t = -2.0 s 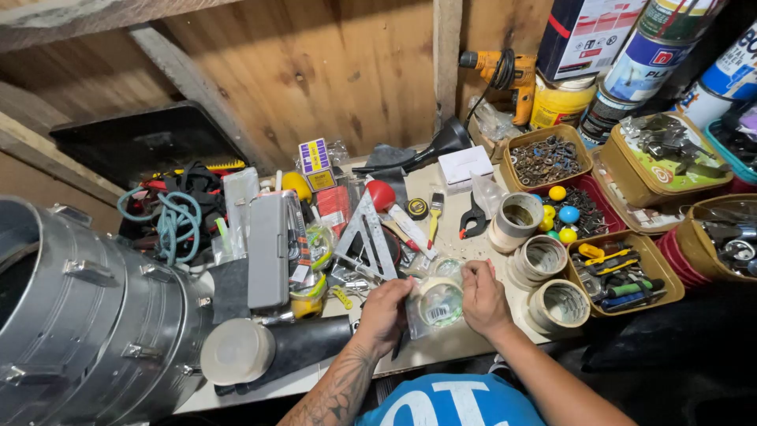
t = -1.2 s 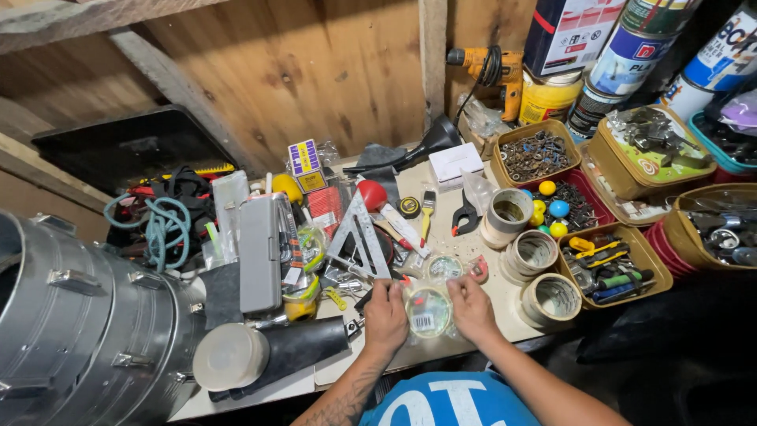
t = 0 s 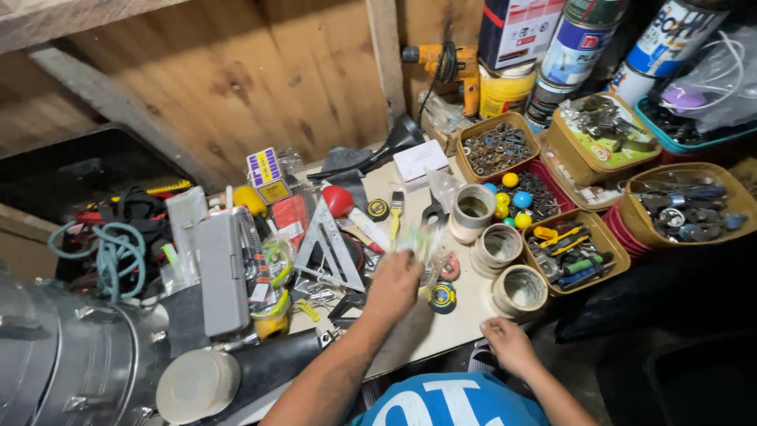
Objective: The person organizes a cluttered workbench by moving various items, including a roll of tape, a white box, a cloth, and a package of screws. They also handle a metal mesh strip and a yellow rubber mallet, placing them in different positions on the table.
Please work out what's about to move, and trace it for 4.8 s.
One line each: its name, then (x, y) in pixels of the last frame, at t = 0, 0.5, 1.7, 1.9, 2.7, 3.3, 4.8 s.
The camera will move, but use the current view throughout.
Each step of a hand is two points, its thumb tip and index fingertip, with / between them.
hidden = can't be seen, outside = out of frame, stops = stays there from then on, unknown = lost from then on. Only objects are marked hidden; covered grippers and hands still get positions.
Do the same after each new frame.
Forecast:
bagged tape roll with green-yellow label: (414, 246) (411, 261) (405, 224) stops
bagged tape roll with green-yellow label: (274, 262) (274, 262) (274, 262) (274, 262) (276, 248) (398, 297) (412, 293)
left hand: (415, 277)/(416, 268) (414, 284)/(418, 266) (279, 310)/(267, 300) (254, 296)/(227, 280) (270, 244)/(252, 237) (370, 289)/(371, 287) (396, 285)/(387, 279)
right hand: (481, 324)/(482, 332) (513, 349)/(512, 355) (447, 323)/(448, 313) (439, 321)/(440, 308) (462, 338)/(462, 332) (420, 271)/(412, 268) (427, 286)/(417, 296)

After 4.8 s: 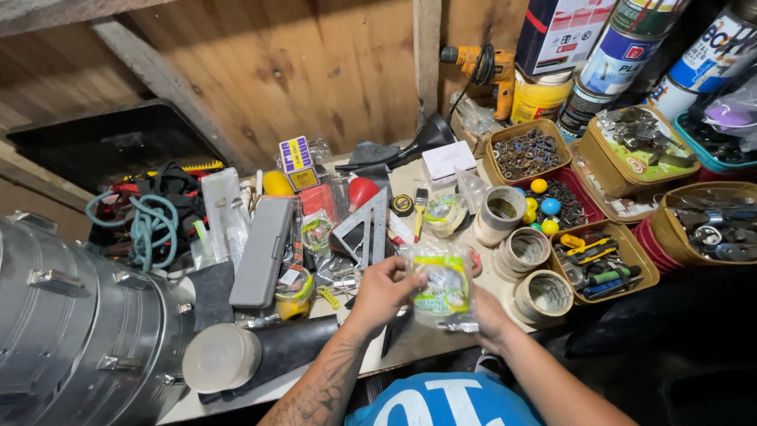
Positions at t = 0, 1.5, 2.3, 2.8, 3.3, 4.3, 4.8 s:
bagged tape roll with green-yellow label: (441, 285) (435, 295) (444, 213) stops
bagged tape roll with green-yellow label: (317, 232) (317, 232) (317, 232) (315, 227) (336, 222) (413, 291) (421, 301)
left hand: (428, 275)/(417, 269) (411, 295)/(409, 288) (322, 252)/(321, 245) (322, 262)/(327, 249) (328, 229)/(320, 228) (395, 268)/(392, 266) (393, 271)/(397, 273)
right hand: (456, 281)/(443, 290) (463, 294)/(465, 275) (525, 330)/(518, 322) (476, 315)/(472, 309) (438, 297)/(437, 288) (437, 268)/(433, 268) (440, 272)/(434, 282)

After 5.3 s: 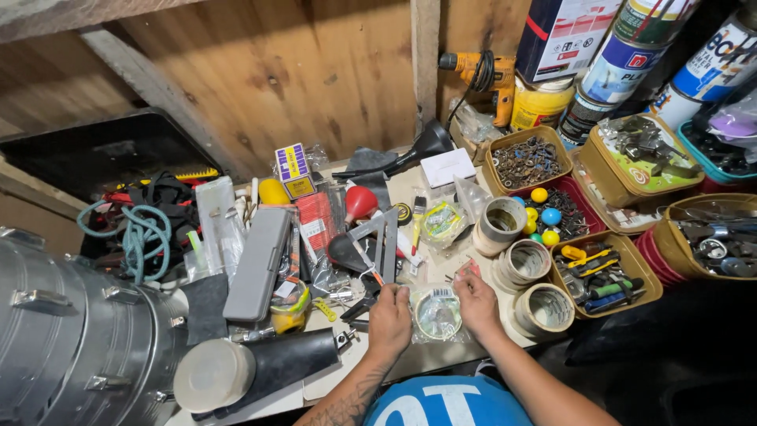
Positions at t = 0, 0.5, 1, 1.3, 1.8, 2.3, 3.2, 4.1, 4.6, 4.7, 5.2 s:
bagged tape roll with green-yellow label: hidden hidden hidden hidden hidden hidden hidden (434, 223) (492, 301) (509, 301) (572, 301)
bagged tape roll with green-yellow label: (442, 224) (442, 224) (442, 224) (442, 224) (442, 224) (442, 224) hidden (431, 226) (489, 304) (507, 305) (580, 312)
bagged tape roll with green-yellow label: (438, 314) (434, 308) (438, 319) (438, 324) (459, 311) (459, 302) (449, 209) (444, 221) (501, 300) (519, 301) (604, 311)
left hand: (403, 290)/(404, 294) (399, 277)/(402, 285) (399, 283)/(403, 293) (399, 290)/(400, 298) (417, 306)/(413, 306) (432, 292)/(428, 285) (447, 235)/(445, 218) (429, 230)/(406, 217) (472, 306)/(473, 284) (459, 269)/(479, 281) (445, 272)/(449, 251)
right hand: (458, 279)/(454, 284) (462, 275)/(458, 283) (466, 286)/(457, 289) (468, 291)/(463, 302) (490, 280)/(484, 288) (501, 278)/(496, 283) (491, 343)/(491, 345) (475, 328)/(480, 315) (494, 310)/(497, 289) (513, 312)/(512, 293) (597, 321)/(601, 295)

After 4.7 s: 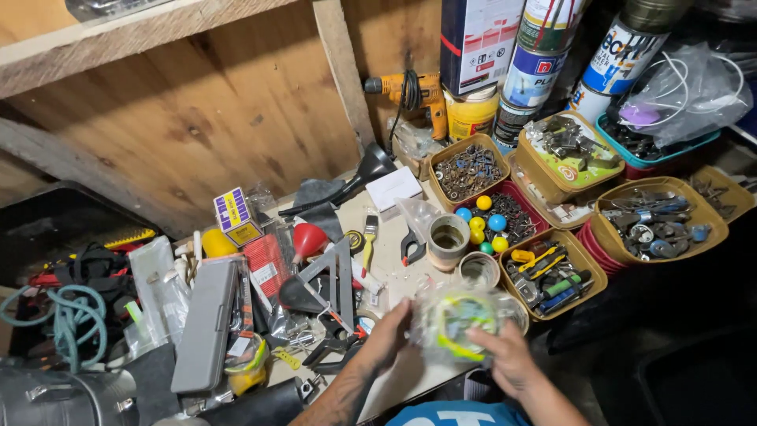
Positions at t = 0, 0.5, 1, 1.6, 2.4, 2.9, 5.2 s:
bagged tape roll with green-yellow label: (458, 324) (516, 315) (512, 318) hidden hidden hidden hidden
bagged tape roll with green-yellow label: (461, 324) (529, 321) (523, 321) hidden hidden hidden hidden
bagged tape roll with green-yellow label: (465, 324) (542, 324) (533, 323) (458, 341) (469, 341) (459, 334) hidden
small black spring clamp with orange tips: (412, 246) (412, 246) (412, 246) (378, 252) (313, 258) stops
small clear plastic bag of screws: (418, 215) (418, 215) (418, 215) (418, 215) (416, 212) (269, 212) (254, 278)
left hand: (407, 299)/(431, 305) (402, 298)/(403, 276) (409, 267)/(407, 265) (375, 276)/(368, 268) (425, 207)/(417, 208) (292, 222)/(274, 223) (417, 205)/(405, 198)
right hand: (465, 333)/(465, 312) (541, 332)/(544, 302) (532, 331)/(535, 300) (461, 344)/(469, 317) (474, 344)/(485, 321) (463, 338)/(472, 311) unknown

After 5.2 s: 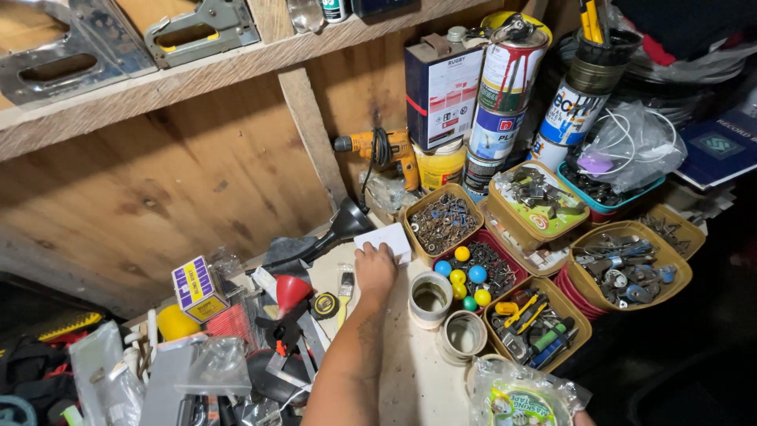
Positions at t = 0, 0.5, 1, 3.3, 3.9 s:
bagged tape roll with green-yellow label: hidden (522, 408) outside outside outside
yellow-handled paintbrush: (343, 296) (352, 282) (363, 303) stops
left hand: (396, 259)/(383, 252) (381, 285)/(377, 278) outside outside outside

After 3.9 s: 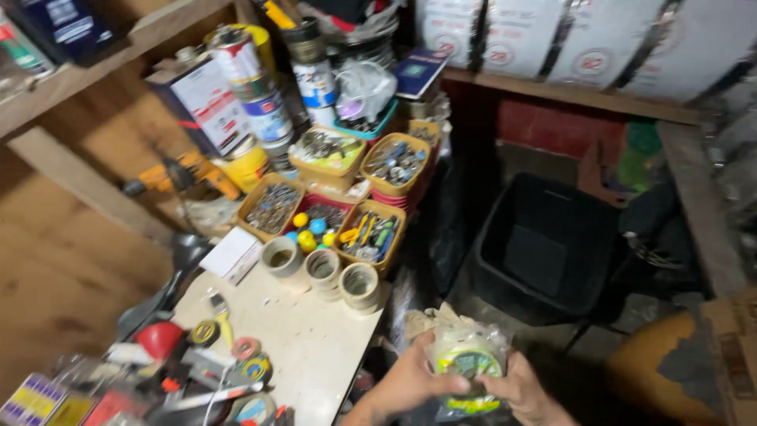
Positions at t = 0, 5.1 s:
bagged tape roll with green-yellow label: (470, 369) (444, 365)
beige cloth: (447, 328) (350, 231)
left hand: (459, 375)/(453, 332) (372, 361)/(370, 353)
right hand: (475, 378)/(465, 339) (452, 395)/(442, 374)

